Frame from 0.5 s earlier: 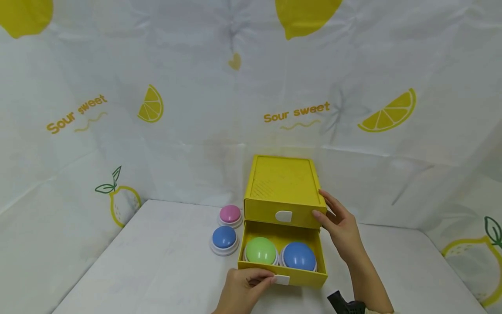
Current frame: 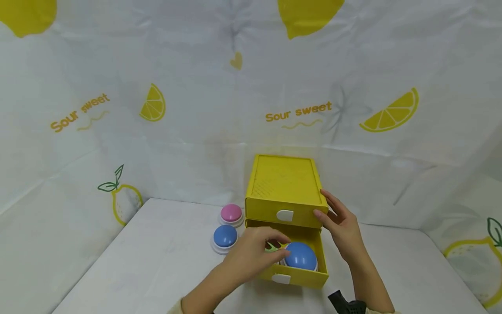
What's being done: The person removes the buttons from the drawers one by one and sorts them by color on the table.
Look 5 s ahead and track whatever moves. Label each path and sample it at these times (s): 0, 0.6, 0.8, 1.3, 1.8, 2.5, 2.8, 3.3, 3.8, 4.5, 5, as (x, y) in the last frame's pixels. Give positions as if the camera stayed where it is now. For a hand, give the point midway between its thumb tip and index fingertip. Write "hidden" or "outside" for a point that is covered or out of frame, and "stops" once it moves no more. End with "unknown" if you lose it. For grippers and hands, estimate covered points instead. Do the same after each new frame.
blue round button: (300, 256) (301, 257) (301, 257) (301, 256) (300, 254) (257, 226) (222, 214) (201, 225) (199, 232) stops
left hand: (297, 251) (314, 253) (313, 255) (312, 255) (313, 255) (260, 219) (222, 208) (202, 217) (199, 224) (197, 225) (234, 216)

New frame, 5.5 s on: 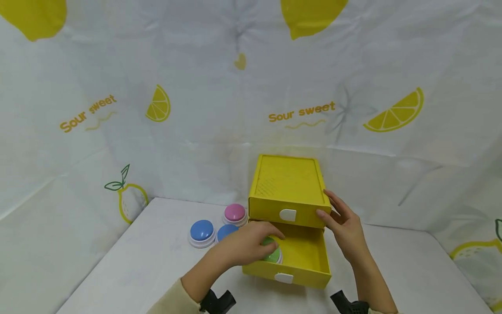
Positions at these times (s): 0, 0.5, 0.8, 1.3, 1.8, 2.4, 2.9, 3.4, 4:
green round button: (268, 252) (268, 252) (269, 252) (270, 250) (271, 248) (229, 238) (217, 265) stops
left hand: (287, 244) (288, 246) (284, 246) (286, 249) (286, 251) (236, 227) (221, 250) (224, 255) (229, 264)

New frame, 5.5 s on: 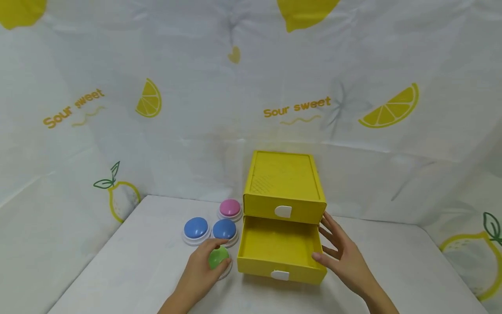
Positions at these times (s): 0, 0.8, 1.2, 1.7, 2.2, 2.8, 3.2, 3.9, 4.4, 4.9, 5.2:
yellow drawer with white handle: (282, 269) (282, 269) (282, 269) (282, 269) (283, 267) (282, 252) (281, 237) (281, 230) stops
yellow drawer with white handle: hidden hidden hidden hidden hidden hidden (281, 249) (281, 249) (279, 247) (278, 262) (278, 277)
pink round button: hidden hidden hidden hidden hidden hidden hidden hidden hidden (293, 249) (293, 261)
green round button: hidden hidden hidden hidden hidden hidden hidden hidden hidden (261, 245) (259, 256)
left hand: (235, 253) (230, 258) (233, 255) (264, 277) (283, 277) (282, 257) (282, 240) (278, 241) (280, 248) (279, 264) (278, 280)
right hand: (322, 231) (329, 226) (324, 215) stops

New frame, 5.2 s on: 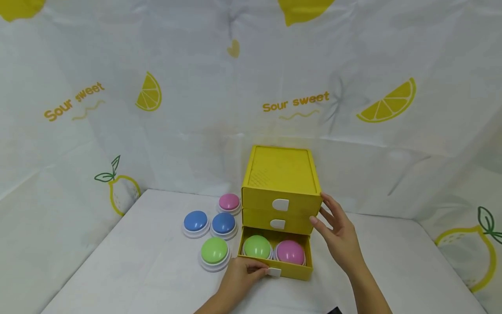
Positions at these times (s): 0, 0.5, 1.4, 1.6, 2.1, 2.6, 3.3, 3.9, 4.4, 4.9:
yellow drawer with white handle: (275, 269) (275, 281) stops
pink round button: (290, 253) (290, 265) (292, 265) (293, 265) (291, 263) (268, 253) (224, 212) (202, 196) (205, 200) (206, 200)
green round button: (257, 248) (256, 259) stops
left hand: (276, 272) (274, 285) (304, 264) (303, 266) (300, 263) (278, 247) (227, 202) (202, 191) (203, 197) (208, 189)

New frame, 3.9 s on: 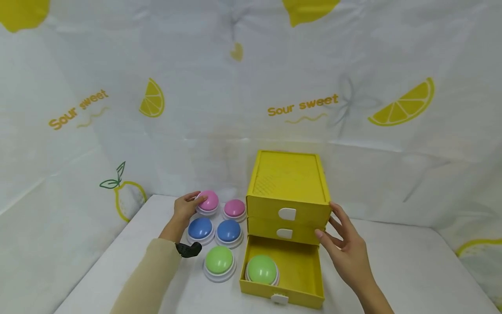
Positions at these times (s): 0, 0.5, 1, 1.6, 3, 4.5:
green round button: (261, 270) (261, 270) (261, 270) (264, 271) (264, 264) (187, 256)
left hand: (206, 196) (208, 203) (212, 195) (280, 264) (279, 261) (196, 241)

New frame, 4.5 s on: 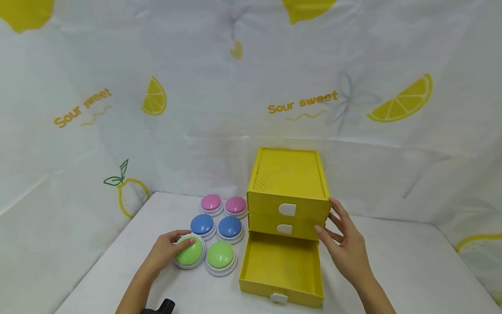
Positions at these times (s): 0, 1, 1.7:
left hand: (198, 237) (206, 237) outside

